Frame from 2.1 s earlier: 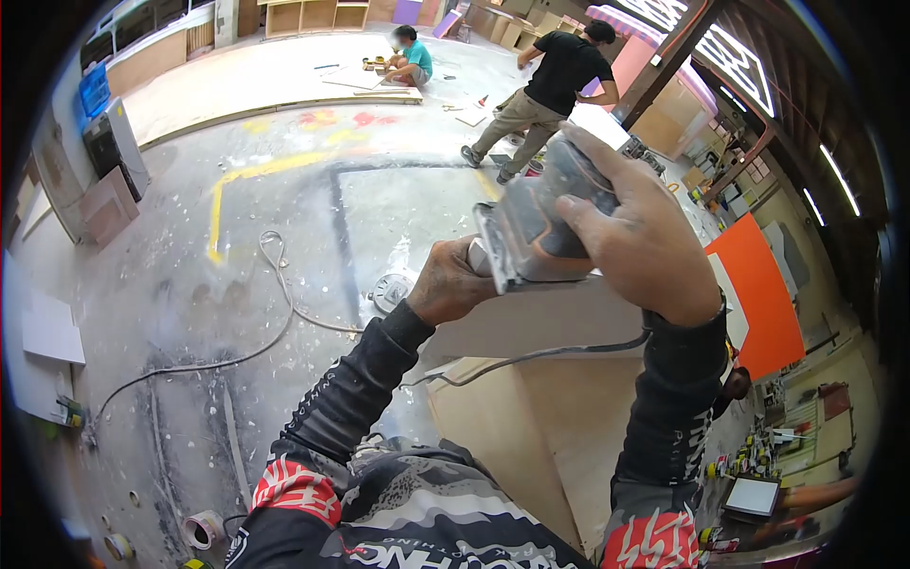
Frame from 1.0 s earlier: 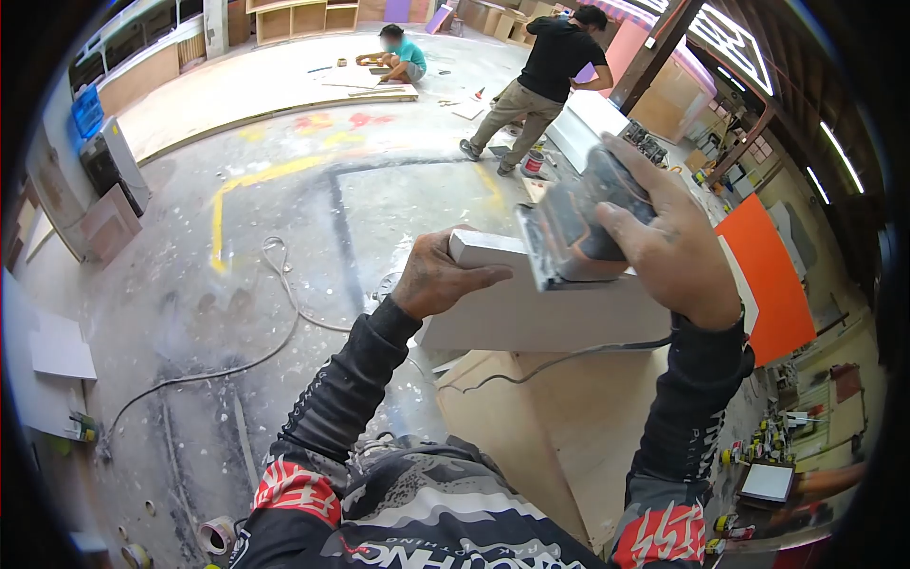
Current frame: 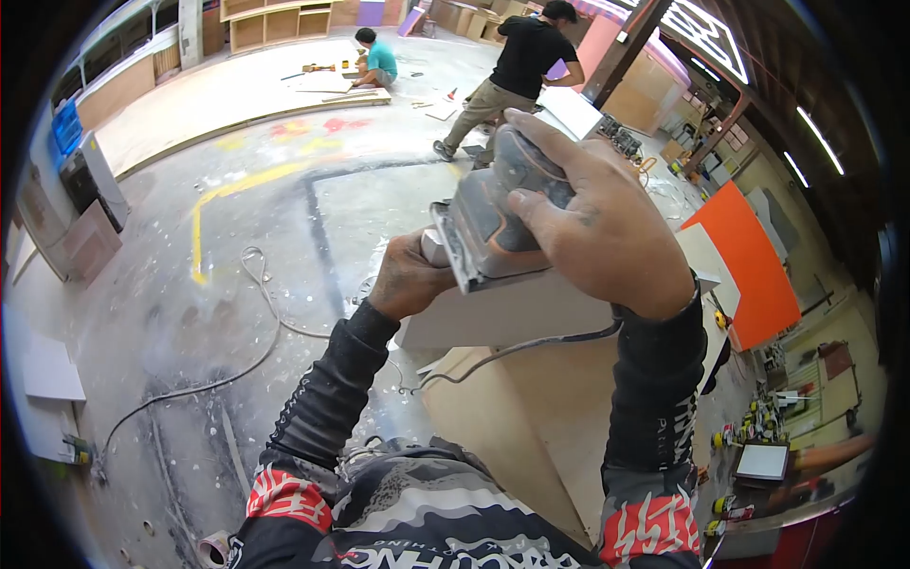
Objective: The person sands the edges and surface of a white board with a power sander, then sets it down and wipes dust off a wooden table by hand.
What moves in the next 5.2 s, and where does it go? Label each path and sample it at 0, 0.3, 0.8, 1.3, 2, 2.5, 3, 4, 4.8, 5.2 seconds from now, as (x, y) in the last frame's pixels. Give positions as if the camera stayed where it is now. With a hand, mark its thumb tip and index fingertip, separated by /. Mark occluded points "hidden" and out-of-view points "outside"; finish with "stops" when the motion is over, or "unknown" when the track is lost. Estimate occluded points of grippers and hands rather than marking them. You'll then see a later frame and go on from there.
white board: (533, 306) (547, 302) (553, 297) (542, 308) (525, 306) (553, 315) (559, 294) (562, 292) (556, 272) (558, 332)
gray and orange power sander: (500, 209) (613, 233) (659, 241) (538, 217) (496, 212) (548, 222) (672, 249) (717, 264) (738, 358) (703, 466)
left hand: (473, 271)/(467, 250) (476, 272)/(467, 252) (477, 270)/(465, 253) (482, 270)/(473, 250) (476, 270)/(470, 250) (472, 265)/(467, 248) (465, 261)/(455, 244) (432, 265)/(417, 238) (438, 238)/(442, 237) (454, 259)/(465, 268)
right hand: (533, 198)/(534, 127) (638, 223)/(639, 171) (680, 237)/(682, 193) (572, 214)/(571, 145) (523, 200)/(524, 125) (573, 214)/(579, 153) (688, 240)/(693, 199) (730, 258)/(738, 231) (756, 374)/(780, 350) (716, 485)/(748, 470)

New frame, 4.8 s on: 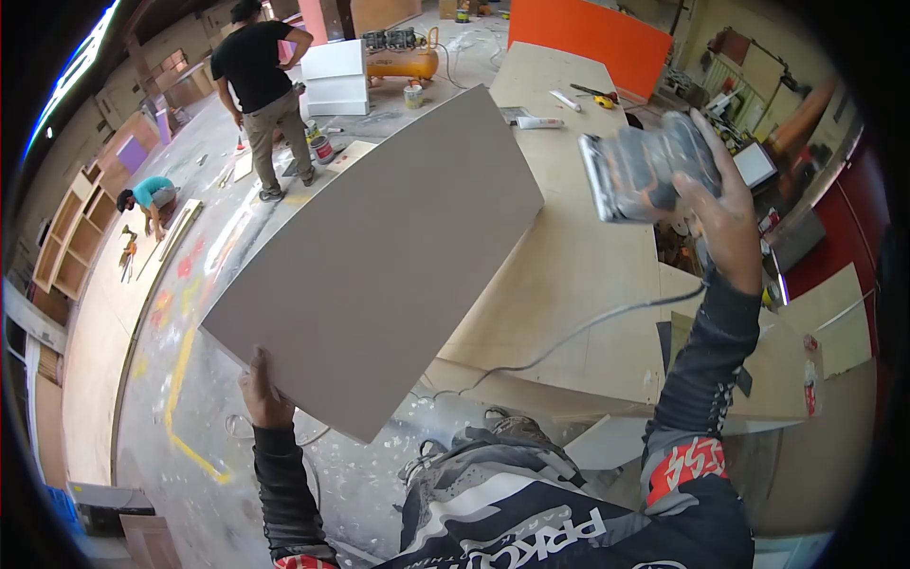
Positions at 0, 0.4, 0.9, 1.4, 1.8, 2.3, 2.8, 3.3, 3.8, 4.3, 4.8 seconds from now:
white board: (384, 256) (451, 286) (471, 312) (452, 326) (452, 324) (463, 317) (468, 316) (470, 319) (468, 322) stops
gray and orange power sander: (647, 171) (703, 308) (625, 296) (367, 309) (329, 309) (355, 272) (338, 281) (428, 227) (507, 201) (501, 209) (499, 211)
left hand: (264, 356)/(272, 342) (307, 333)/(326, 323) (354, 344)/(371, 339) (337, 349)/(359, 342) (341, 353)/(362, 345) (337, 353)/(360, 345) (337, 354)/(358, 347) (353, 357)/(360, 355) (357, 364)/(364, 363) stops
right hand: (685, 174)/(694, 117) (733, 323)/(759, 274) (651, 307)/(669, 253) (390, 319)/(364, 279) (341, 318)/(318, 282) (361, 281)/(348, 247) (347, 295)/(328, 268) (431, 233)/(422, 200) (518, 197)/(510, 167) (518, 207)/(495, 182) (516, 211)/(491, 186)

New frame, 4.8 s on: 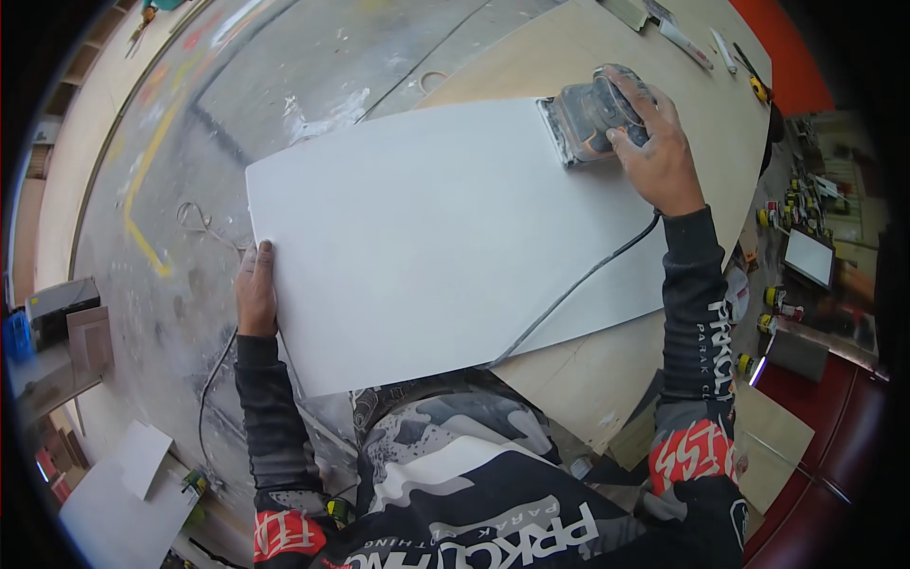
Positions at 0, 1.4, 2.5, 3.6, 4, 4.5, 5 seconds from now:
white board: (448, 239) (475, 238) (511, 229) (506, 229) (491, 236) (488, 244) (485, 245)
gray and orange power sander: (597, 117) (453, 124) (717, 276) (694, 125) (635, 140) (609, 156) (609, 156)
left hand: (264, 243)/(281, 238) (274, 237)/(293, 235) (308, 292)/(311, 282) (302, 293)/(305, 289) (299, 290)/(303, 291) (294, 304)/(298, 297) (294, 305)/(298, 300)
right hand: (621, 133)/(611, 74) (456, 136)/(444, 75) (721, 288)/(753, 262) (707, 120)/(728, 100) (679, 155)/(653, 96) (661, 162)/(622, 116) (662, 159)/(617, 116)

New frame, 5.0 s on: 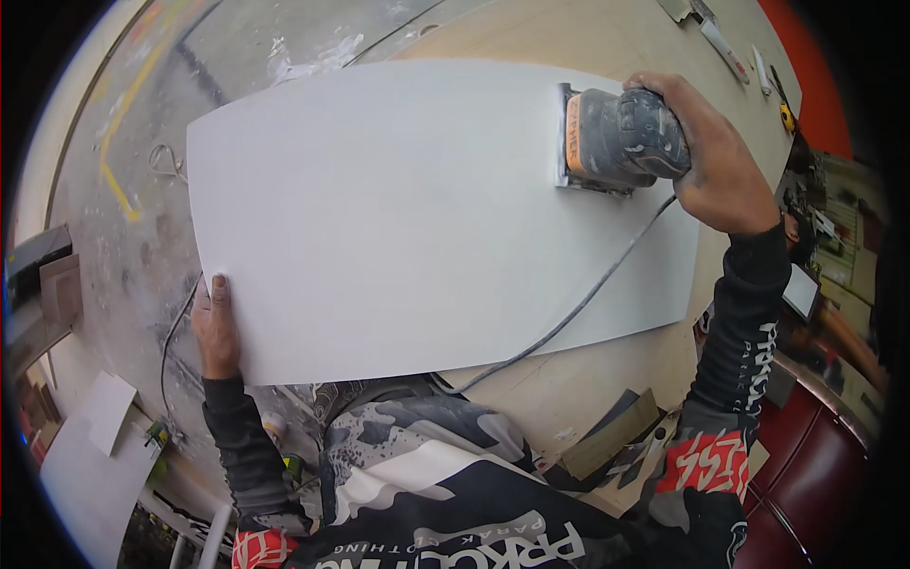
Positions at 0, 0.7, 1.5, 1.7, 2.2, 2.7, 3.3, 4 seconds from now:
white board: (448, 220) (450, 223) (450, 221) (456, 219) (441, 215) (404, 217) (450, 212) (483, 216)
gray and orange power sander: (620, 137) (619, 133) (625, 125) (610, 119) (632, 121) (327, 112) (259, 116) (732, 154)
right hand: (688, 155)/(641, 86) (692, 153)/(641, 84) (698, 146)/(647, 76) (694, 137)/(636, 65) (704, 147)/(661, 73) (389, 83)/(308, 33) (301, 108)/(279, 52) (764, 172)/(771, 145)

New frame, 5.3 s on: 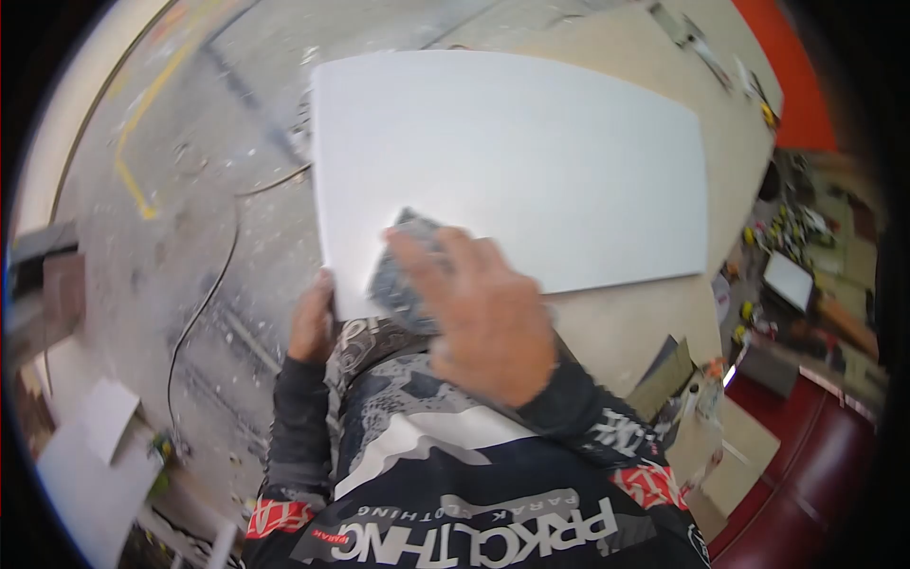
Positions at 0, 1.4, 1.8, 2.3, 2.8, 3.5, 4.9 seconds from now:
white board: (512, 178) (511, 188) (499, 184) (501, 183) (487, 171) (532, 183) (569, 117)
gray and orange power sander: (412, 273) (413, 285) (341, 134) (321, 184) (322, 257) (397, 124) (732, 366)
left hand: (322, 275)/(350, 274) (339, 248)/(369, 245) (351, 289)/(364, 271) (345, 293)/(364, 291) (341, 284)/(363, 289) (339, 275)/(361, 273) outside
right hand: (457, 315)/(403, 231) (444, 333)/(425, 238) (358, 161)/(357, 59) (338, 204)/(339, 106) (343, 283)/(332, 186) (394, 144)/(423, 57) (735, 385)/(752, 367)

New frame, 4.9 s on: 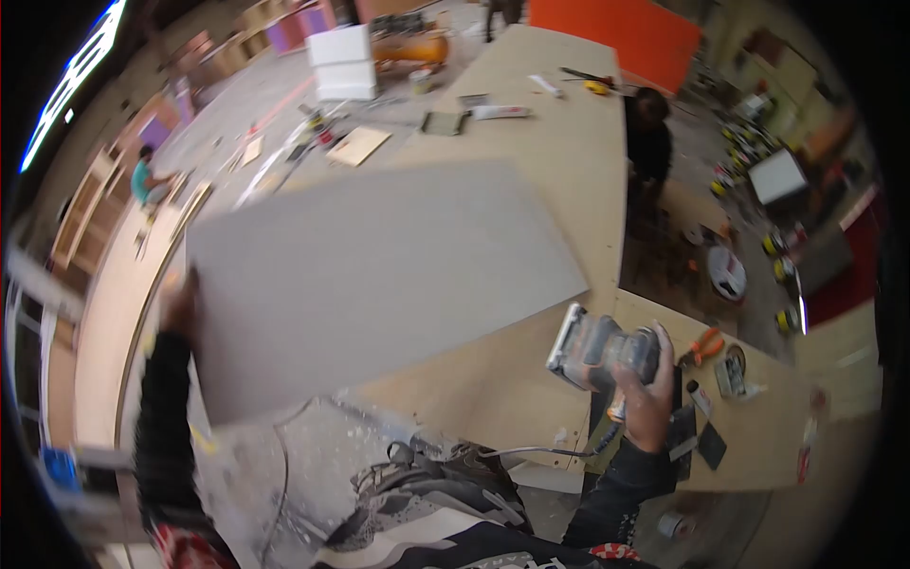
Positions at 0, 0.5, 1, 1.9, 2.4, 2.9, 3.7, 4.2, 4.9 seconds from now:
white board: (377, 277) (227, 406) hidden outside outside outside outside outside outside
gray and orange power sander: (604, 351) (563, 382) (489, 430) (567, 278) (610, 260) (624, 281) (605, 312) (602, 296) (599, 275)

